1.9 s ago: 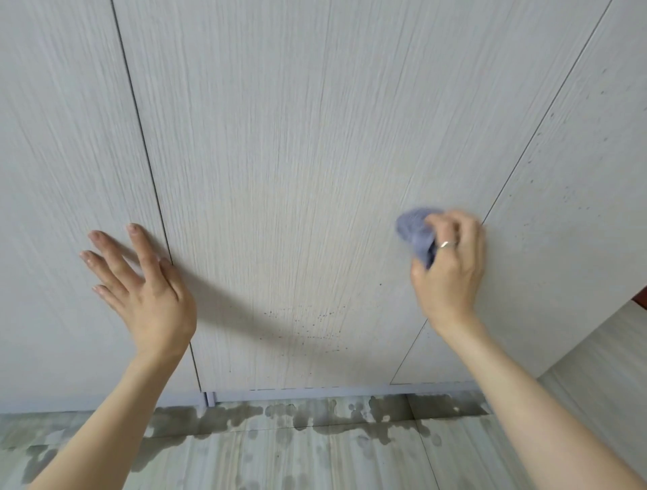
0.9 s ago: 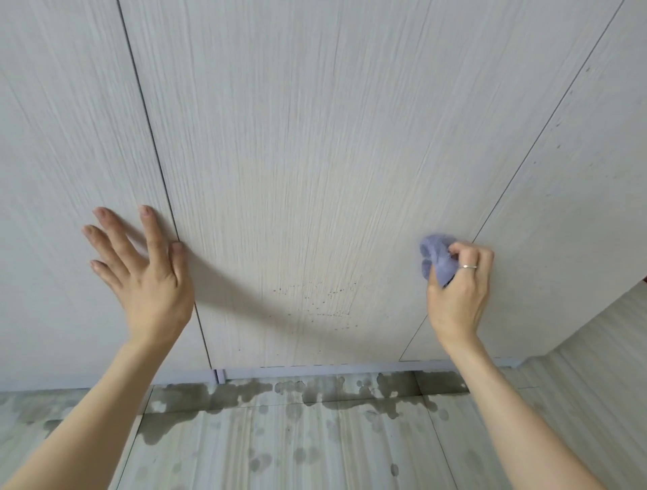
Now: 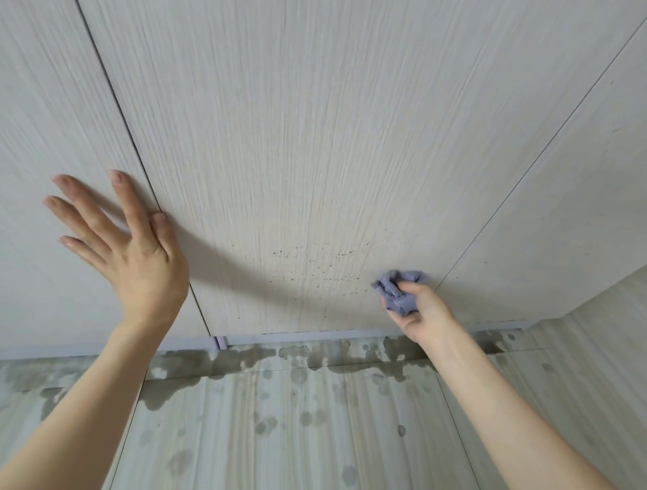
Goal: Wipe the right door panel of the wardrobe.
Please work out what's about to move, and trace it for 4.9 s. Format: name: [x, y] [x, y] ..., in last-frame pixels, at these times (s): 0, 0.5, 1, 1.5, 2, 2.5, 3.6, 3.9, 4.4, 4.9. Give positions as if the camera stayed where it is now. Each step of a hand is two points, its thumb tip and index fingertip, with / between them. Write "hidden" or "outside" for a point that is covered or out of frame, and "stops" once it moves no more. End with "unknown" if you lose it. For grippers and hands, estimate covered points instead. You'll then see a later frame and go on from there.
purple cleaning cloth: [397, 290] [398, 278] [357, 308] [338, 290] [305, 255] [294, 245] [208, 222] [221, 308] [222, 340] [191, 347]
left hand: [152, 210]/[112, 168] [150, 211]/[111, 170] [149, 213]/[108, 174] [150, 217]/[116, 174] [152, 219]/[117, 178] [153, 220]/[118, 178] [161, 241]/[140, 197] [140, 251]/[139, 205] [164, 273]/[147, 236] [125, 292]/[146, 238]
right hand: [387, 285]/[392, 279] [386, 268]/[390, 264] [347, 304]/[353, 298] [328, 283]/[334, 284] [298, 248]/[304, 246] [292, 239]/[294, 239] [200, 217]/[208, 218] [211, 306]/[220, 303] [226, 332]/[235, 333] [182, 335]/[196, 339]

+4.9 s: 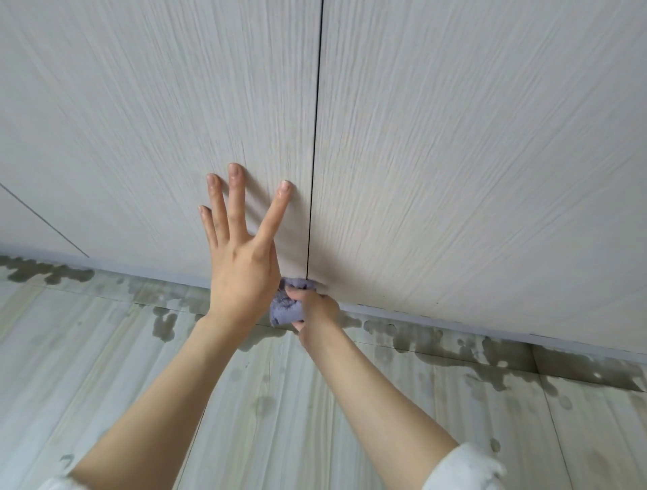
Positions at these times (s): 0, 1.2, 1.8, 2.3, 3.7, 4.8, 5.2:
purple cleaning cloth: [288, 302] [421, 317] [519, 305] [552, 322] [330, 303] [318, 241] [321, 270]
left hand: [245, 235]/[277, 181] [302, 226]/[274, 181] [323, 213]/[270, 183] [324, 213]/[271, 186] [310, 231]/[283, 189] [253, 266]/[263, 224] [285, 254]/[312, 250]
right hand: [281, 288]/[292, 295] [427, 316]/[432, 314] [518, 305]/[536, 304] [551, 324]/[565, 321] [330, 318]/[337, 297] [320, 238]/[316, 233] [317, 254]/[327, 252]

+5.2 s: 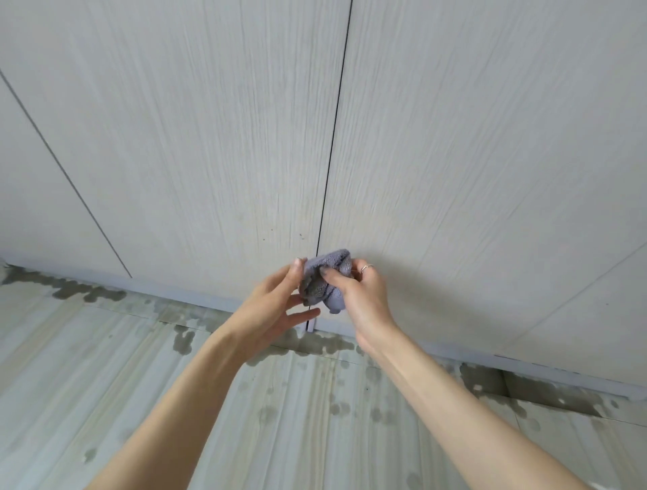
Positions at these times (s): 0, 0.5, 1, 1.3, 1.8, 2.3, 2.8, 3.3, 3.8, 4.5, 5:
purple cleaning cloth: [326, 280] [311, 283] [306, 250] [287, 201] [242, 200] [252, 189] [333, 195] outside hidden hidden hidden
left hand: [303, 264]/[319, 267] [295, 278]/[293, 273] [235, 274]/[242, 260] [216, 285]/[223, 268] [186, 281]/[184, 266] [168, 265]/[178, 250] [220, 239]/[231, 223] outside unknown
right hand: [323, 268]/[330, 268] [309, 285]/[310, 269] [318, 243]/[306, 238] [315, 211]/[289, 178] [267, 196]/[250, 177] [280, 190]/[254, 172] [358, 188]/[332, 179] outside unknown

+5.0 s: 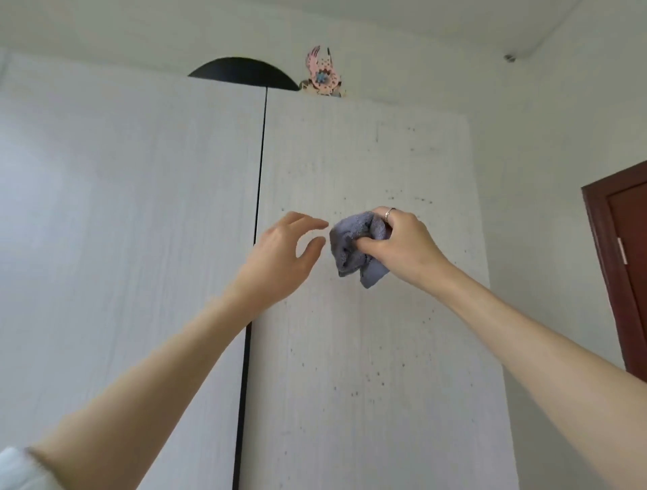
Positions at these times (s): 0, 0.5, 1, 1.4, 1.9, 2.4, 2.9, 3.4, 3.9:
purple cleaning cloth: [359, 248] [321, 132] [257, 112] [286, 119] [330, 116] [392, 108] [416, 128] [419, 156] [408, 170]
left hand: [319, 237]/[328, 224] [247, 159]/[249, 130] [242, 160]/[244, 127] [241, 159]/[244, 126] [239, 158]/[244, 125] [241, 158]/[244, 127] [242, 159]/[243, 129] [242, 165]/[243, 136] [243, 171]/[243, 140]
right hand: [356, 241]/[359, 236] [337, 131]/[321, 115] [272, 121]/[259, 124] [301, 125]/[281, 116] [346, 122]/[325, 111] [406, 118]/[390, 109] [424, 139]/[409, 125] [433, 171]/[415, 146] [421, 183]/[404, 156]

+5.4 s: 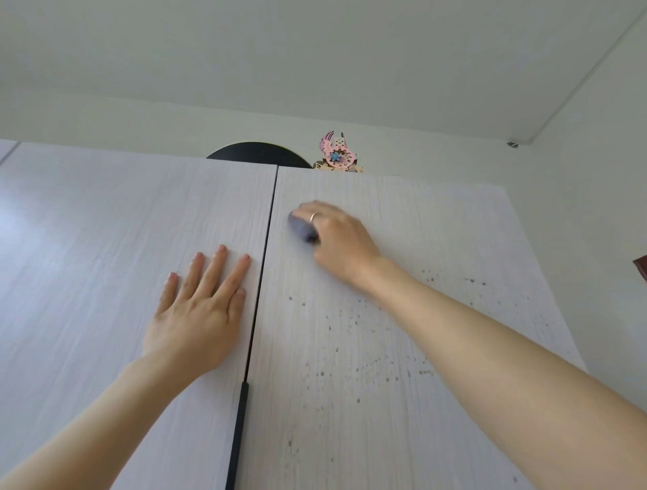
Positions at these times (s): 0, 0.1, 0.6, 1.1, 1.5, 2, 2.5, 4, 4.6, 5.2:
purple cleaning cloth: [302, 227] [280, 297] [253, 293] [290, 324] [344, 351] [421, 284] [435, 358] [525, 284] [544, 326] [553, 432]
left hand: [237, 284]/[234, 240] [234, 288]/[230, 246] [222, 329]/[217, 280] [216, 332]/[213, 283] [208, 332]/[202, 282] [214, 336]/[211, 287] [215, 334]/[218, 287] [223, 350]/[209, 311] [226, 361]/[210, 320] [222, 372]/[209, 330]
right hand: [319, 237]/[292, 217] [304, 303]/[266, 286] [279, 295]/[238, 271] [322, 325]/[276, 307] [374, 350]/[330, 333] [447, 300]/[411, 270] [472, 360]/[417, 333] [552, 303]/[510, 265] [579, 352]/[528, 304] [606, 472]/[538, 404]

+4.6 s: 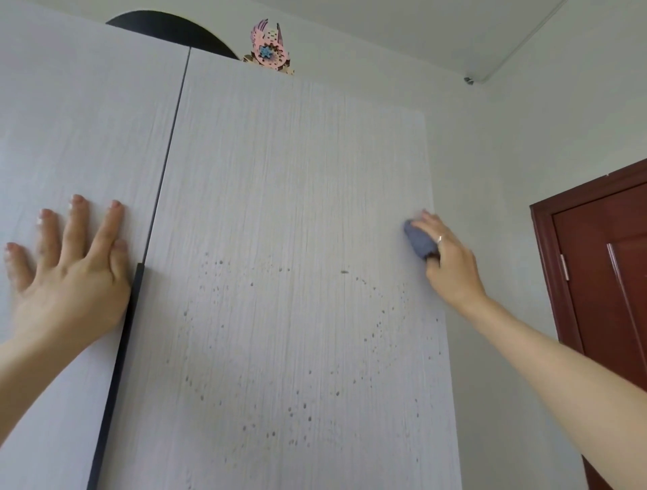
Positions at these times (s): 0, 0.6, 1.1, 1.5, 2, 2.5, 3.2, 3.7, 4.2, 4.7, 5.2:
purple cleaning cloth: [421, 238] [404, 312] [365, 322] [309, 309] [251, 286] [199, 327] [213, 238] [245, 267] [272, 307] [265, 327] [121, 283]
left hand: [122, 244]/[108, 209] [118, 253]/[107, 218] [111, 261]/[110, 218] [111, 263]/[110, 216] [106, 265]/[106, 217] [98, 274]/[98, 223] [68, 316]/[65, 259] [74, 328]/[72, 273] [82, 379]/[86, 323] [93, 416]/[77, 347] [56, 443]/[73, 375]
right hand: [439, 258]/[413, 220] [431, 336]/[399, 293] [389, 332]/[354, 301] [323, 314]/[299, 283] [267, 293]/[245, 264] [224, 325]/[191, 301] [230, 258]/[208, 223] [260, 289]/[242, 250] [289, 328]/[265, 289] [276, 343]/[256, 311] [156, 303]/[117, 266]

